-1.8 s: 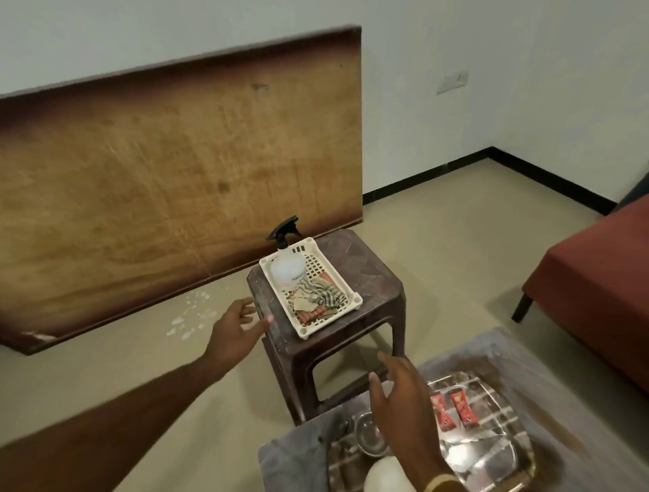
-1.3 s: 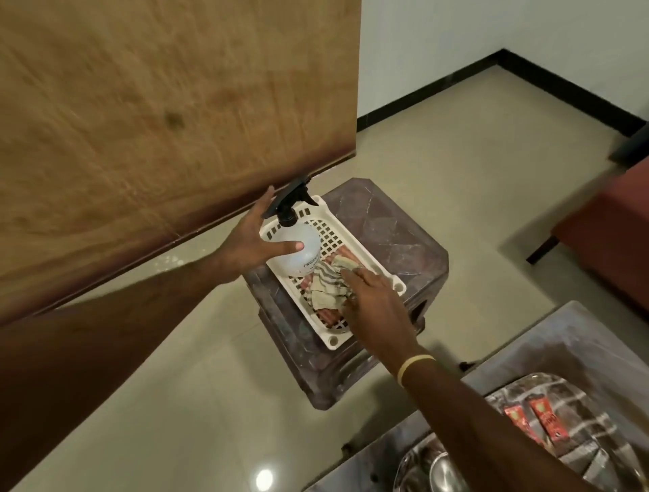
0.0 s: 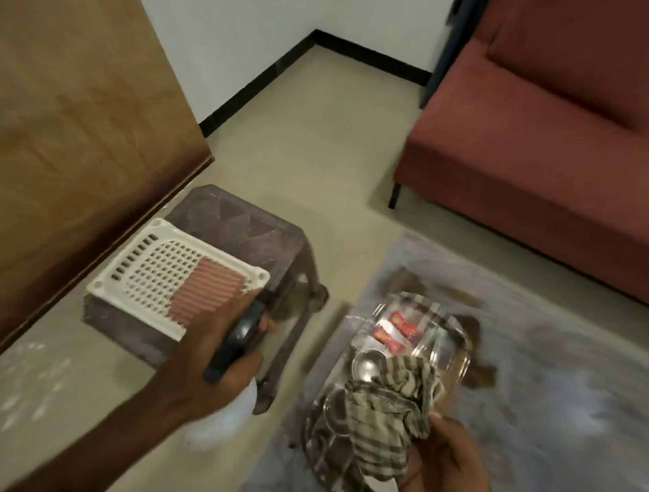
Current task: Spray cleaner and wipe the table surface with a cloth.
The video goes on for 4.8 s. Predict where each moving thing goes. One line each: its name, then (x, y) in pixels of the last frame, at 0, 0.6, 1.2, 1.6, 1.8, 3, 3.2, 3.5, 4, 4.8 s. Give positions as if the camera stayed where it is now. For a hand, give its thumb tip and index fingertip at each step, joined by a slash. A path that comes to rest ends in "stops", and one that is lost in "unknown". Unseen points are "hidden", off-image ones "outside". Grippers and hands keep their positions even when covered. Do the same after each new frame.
white spray bottle with black trigger: (225, 401) outside outside outside outside outside outside outside outside outside
checked cloth: (389, 413) outside outside outside outside outside outside outside outside outside
left hand: (263, 346)/(284, 316) outside outside outside outside outside outside outside outside outside
right hand: (417, 421)/(384, 377) outside outside outside outside outside outside outside outside outside

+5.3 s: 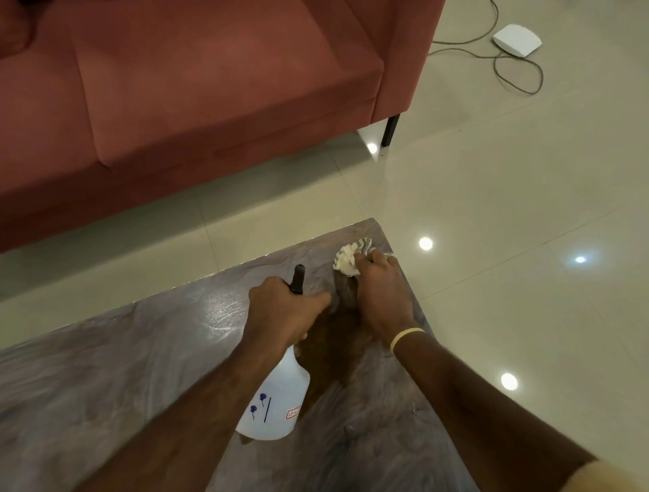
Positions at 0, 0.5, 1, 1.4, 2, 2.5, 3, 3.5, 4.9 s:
white spray bottle with black trigger: (280, 383) (272, 412) (261, 434) (242, 458) (233, 474) (213, 486) outside outside (303, 454)
checked cloth: (357, 259) (354, 256) (339, 255) (343, 252) (301, 280) (296, 303) (246, 314) (227, 309) (369, 260)
left hand: (329, 295)/(303, 300) (325, 317)/(301, 321) (303, 341)/(290, 342) (279, 349)/(263, 366) (276, 370)/(264, 390) (254, 371)/(233, 386) (236, 381)/(218, 390) (234, 443)/(208, 407) (338, 368)/(320, 386)
right hand: (365, 276)/(363, 251) (352, 276)/(352, 249) (341, 281)/(332, 258) (348, 273)/(341, 253) (313, 304)/(298, 283) (305, 324)/(291, 300) (247, 354)/(233, 326) (245, 319)/(226, 304) (382, 272)/(369, 251)

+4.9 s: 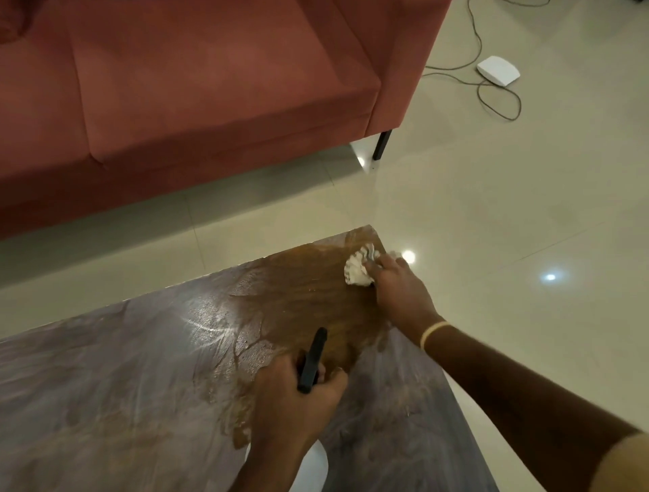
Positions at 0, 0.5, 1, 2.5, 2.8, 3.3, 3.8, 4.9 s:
white spray bottle with black trigger: (307, 454) hidden hidden outside outside outside outside outside
checked cloth: (367, 266) hidden hidden (453, 414) outside (429, 435) (379, 402) (349, 413)

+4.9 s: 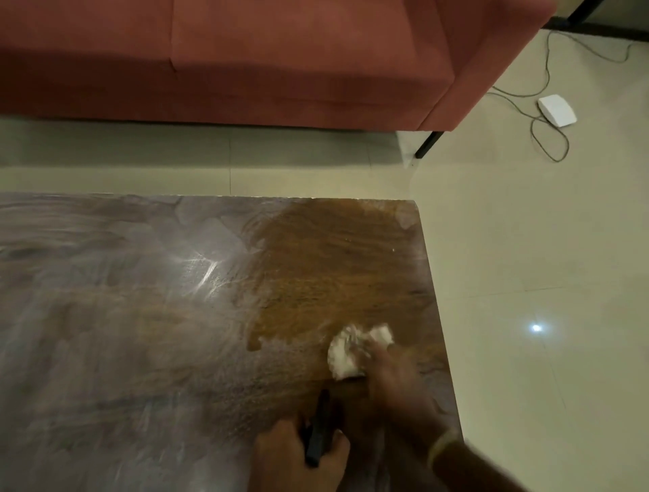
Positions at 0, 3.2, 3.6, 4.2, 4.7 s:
white spray bottle with black trigger: (316, 446) hidden hidden hidden outside
checked cloth: (356, 350) hidden hidden hidden (316, 343)

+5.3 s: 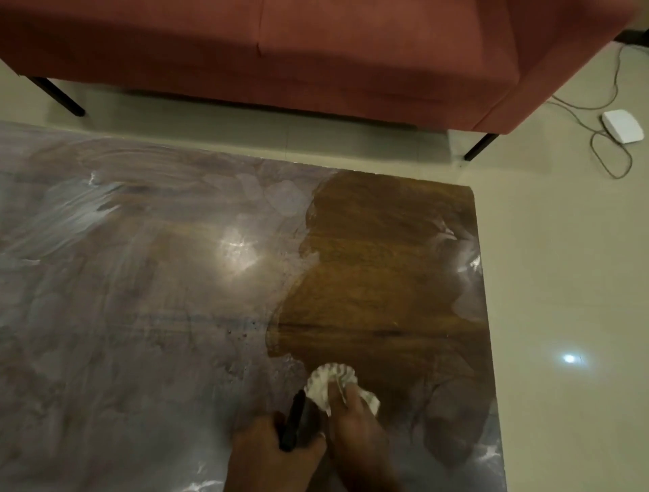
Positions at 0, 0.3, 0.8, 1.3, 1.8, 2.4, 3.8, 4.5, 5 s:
white spray bottle with black trigger: (289, 438) (305, 455) outside outside outside outside outside outside outside
checked cloth: (338, 389) (447, 380) (435, 418) (424, 449) (476, 394) outside (300, 466) (361, 413) (324, 383)
left hand: (327, 417)/(305, 402) (348, 427)/(327, 402) (397, 465)/(381, 465) outside outside outside outside outside outside
right hand: (322, 411)/(329, 368) (425, 409)/(411, 406) (426, 436)/(425, 398) (426, 456)/(418, 420) (474, 415)/(469, 390) outside outside/(275, 460) (347, 460)/(345, 422) (328, 409)/(324, 378)

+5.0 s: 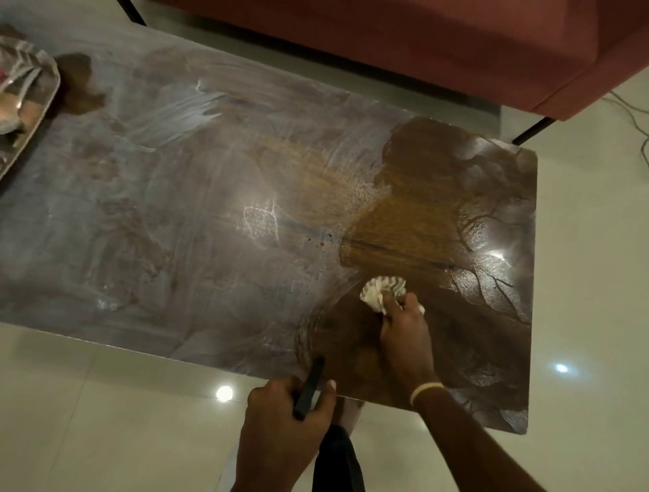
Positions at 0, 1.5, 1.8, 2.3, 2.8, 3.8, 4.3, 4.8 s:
white spray bottle with black trigger: (248, 454) outside (258, 476) (324, 444) (354, 380) (275, 268) (278, 187) (301, 194)
checked cloth: (387, 294) (348, 320) (365, 250) (364, 234) (375, 217) (382, 172) (378, 143) (401, 137)
left hand: (338, 384)/(310, 415) (323, 409)/(297, 436) (340, 387)/(314, 389) (366, 363)/(343, 371) (372, 296)/(358, 319) (336, 214)/(311, 224) (346, 136)/(332, 153) (345, 144)/(332, 159)
right hand: (389, 315)/(387, 290) (340, 347)/(331, 317) (378, 270)/(369, 250) (371, 260)/(363, 236) (382, 235)/(372, 213) (385, 192)/(383, 172) (381, 169)/(377, 150) (407, 156)/(404, 139)

